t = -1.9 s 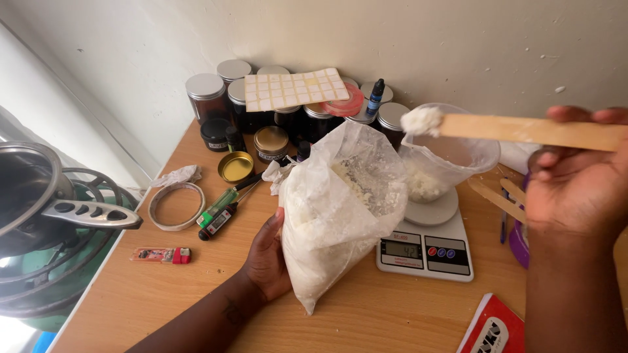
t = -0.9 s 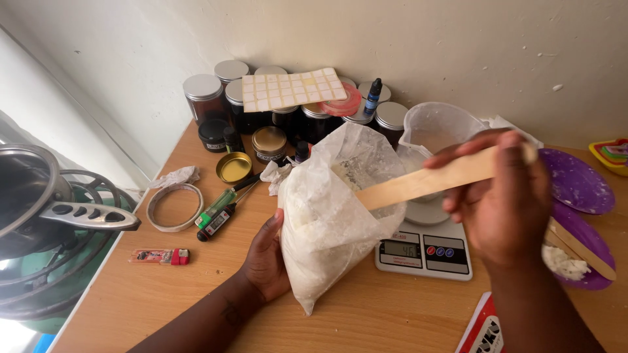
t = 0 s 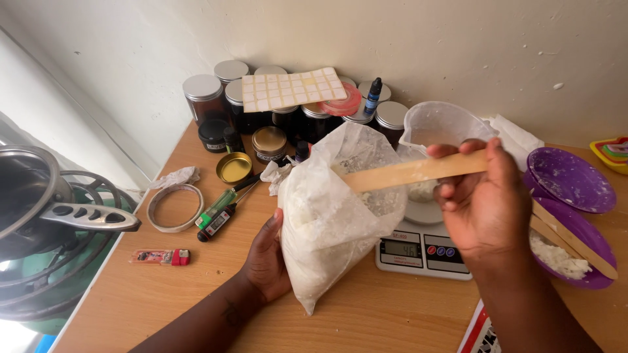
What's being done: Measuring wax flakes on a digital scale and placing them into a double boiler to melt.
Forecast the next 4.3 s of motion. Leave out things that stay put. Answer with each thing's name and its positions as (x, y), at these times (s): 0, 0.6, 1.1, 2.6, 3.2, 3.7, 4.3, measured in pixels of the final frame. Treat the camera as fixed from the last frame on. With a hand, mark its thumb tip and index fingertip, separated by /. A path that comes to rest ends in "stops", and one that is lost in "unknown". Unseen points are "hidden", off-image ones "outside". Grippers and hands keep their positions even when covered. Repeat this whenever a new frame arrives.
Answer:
flat wooden stick: (412, 172) (532, 129) (503, 156) (455, 141) (477, 137) (522, 131) (400, 183)
right hand: (492, 139)/(469, 151) (585, 121)/(546, 122) (627, 152)/(591, 142) (536, 114)/(489, 125) (505, 121)/(482, 127) (627, 137)/(580, 115) (449, 152)/(394, 168)

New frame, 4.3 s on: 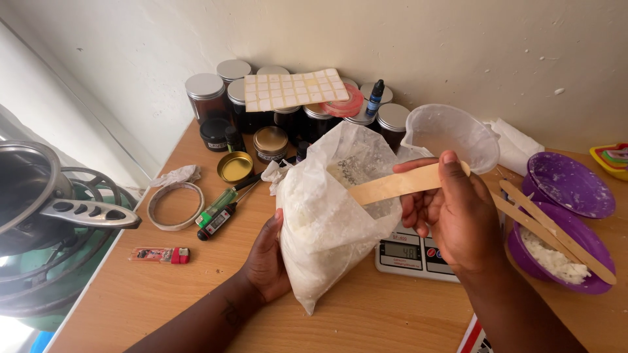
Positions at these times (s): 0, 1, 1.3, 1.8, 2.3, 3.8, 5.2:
plastic bag of wax flakes: (335, 216) (332, 215) (333, 214) (333, 213) (333, 213) (336, 218) (310, 200)
flat wooden stick: (402, 183) (447, 154) (509, 123) (520, 134) (544, 123) (403, 196) (366, 151)
left hand: (279, 213)/(324, 201) (276, 212)/(317, 193) (275, 210)/(323, 198) (275, 211)/(321, 193) (275, 210)/(318, 192) (281, 217)/(320, 199) (265, 196)/(310, 172)
right hand: (452, 154)/(397, 169) (527, 120)/(475, 134) (599, 109)/(545, 114) (575, 108)/(530, 119) (619, 124)/(585, 106) (436, 173)/(399, 188) (473, 176)/(418, 156)

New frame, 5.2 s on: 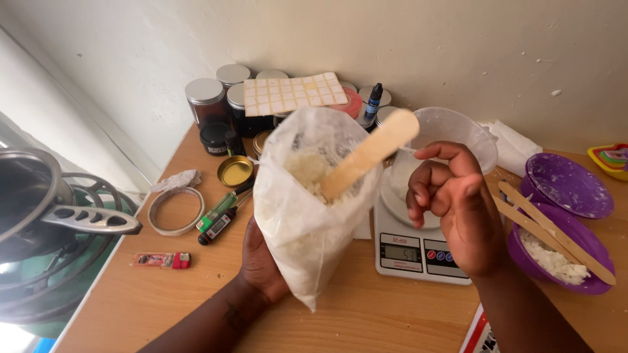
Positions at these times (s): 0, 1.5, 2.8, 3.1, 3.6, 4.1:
plastic bag of wax flakes: (312, 204) (543, 89) (487, 96) (467, 96) (466, 95) (453, 108)
flat wooden stick: (368, 155) hidden (502, 47) (491, 55) (492, 58) (480, 77)
left hand: (268, 200)/(312, 175) (363, 225)/(363, 219) (387, 250)/(385, 246) (375, 239)/(372, 227) (357, 225)/(353, 214) (296, 189)/(253, 148)
right hand: (474, 181)/(419, 160) (555, 137)/(566, 99) (492, 136)/(508, 103) (483, 130)/(493, 102) (490, 127)/(505, 111) (569, 123)/(554, 120)

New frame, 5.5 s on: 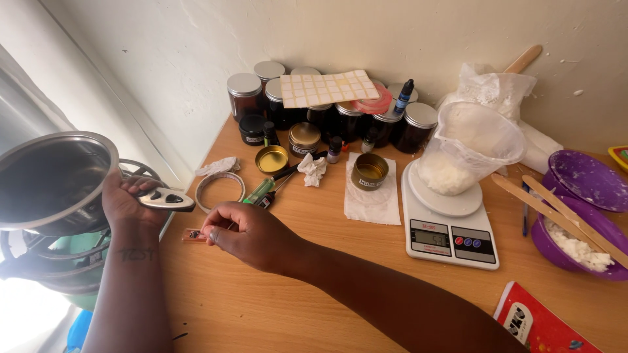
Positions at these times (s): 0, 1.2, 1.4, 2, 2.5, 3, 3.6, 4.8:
steel saucepan: (51, 183) (232, 165) (287, 186) (334, 216) (343, 222) stops
clear plastic measuring jug: (469, 148) (469, 148) (469, 148) (469, 148) (472, 150) (478, 126) (382, 177) (347, 187)
left hand: (123, 168)/(122, 189) (291, 219)/(268, 245) (329, 250)/(302, 279) (386, 278)/(363, 308) (403, 291)/(397, 306) (369, 317)/(346, 344) (319, 115)/(322, 122) (290, 178)/(304, 157)
right hand: (208, 233)/(205, 237) (368, 191)/(362, 194) (385, 182)/(378, 186) (468, 161)/(458, 164) (505, 121)/(503, 121) (529, 107)/(516, 110) (407, 130)/(396, 126) (497, 157)/(490, 142)

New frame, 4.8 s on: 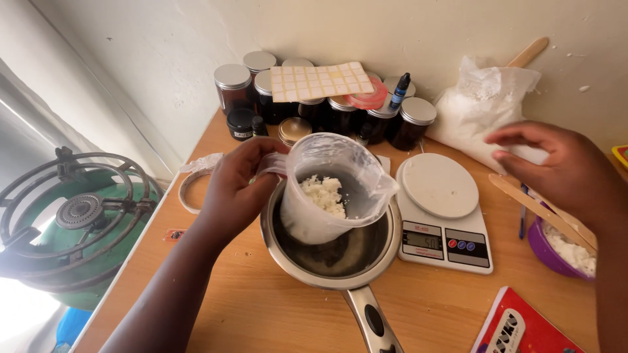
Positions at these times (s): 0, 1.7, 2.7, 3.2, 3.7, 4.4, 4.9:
clear plastic measuring jug: (334, 188) (333, 202) (333, 214) (331, 219) (331, 206) stops
flat wooden stick: (574, 226) hidden (364, 164) hidden hidden (382, 140) (339, 179)
left hand: (272, 179)/(288, 157) (271, 175)/(286, 170) (293, 192)/(298, 175) (292, 193)/(296, 178) (284, 179)/(294, 175) (289, 183)/(296, 173) (289, 187)/(301, 175)

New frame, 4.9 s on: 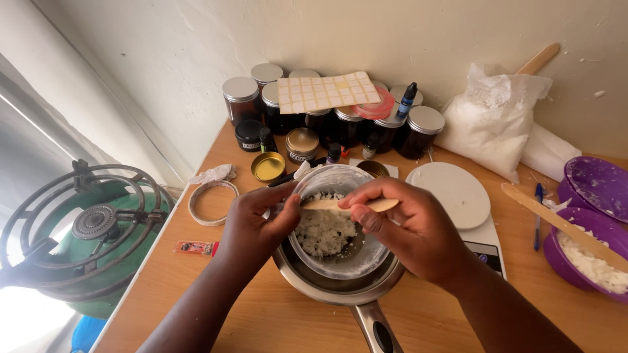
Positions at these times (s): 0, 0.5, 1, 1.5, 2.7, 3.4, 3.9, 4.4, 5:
flat wooden stick: (348, 205) (354, 218) (376, 213) (345, 210) (365, 227) (384, 218) (359, 238) (356, 213) (364, 222)
left hand: (298, 200)/(310, 188) (293, 199)/(308, 189) (294, 197)/(310, 196) (294, 198)/(306, 203) (294, 201)/(299, 217) (295, 205)/(291, 224) (295, 204)/(300, 217) (299, 206)/(309, 213) (298, 206)/(309, 212)
right hand: (359, 210)/(350, 209) (361, 216)/(362, 219) (375, 209)/(382, 213) (354, 211)/(352, 216) (350, 226)/(362, 232) (369, 218)/(371, 225) (344, 231)/(360, 238) (365, 213)/(366, 217) (353, 220)/(369, 223)

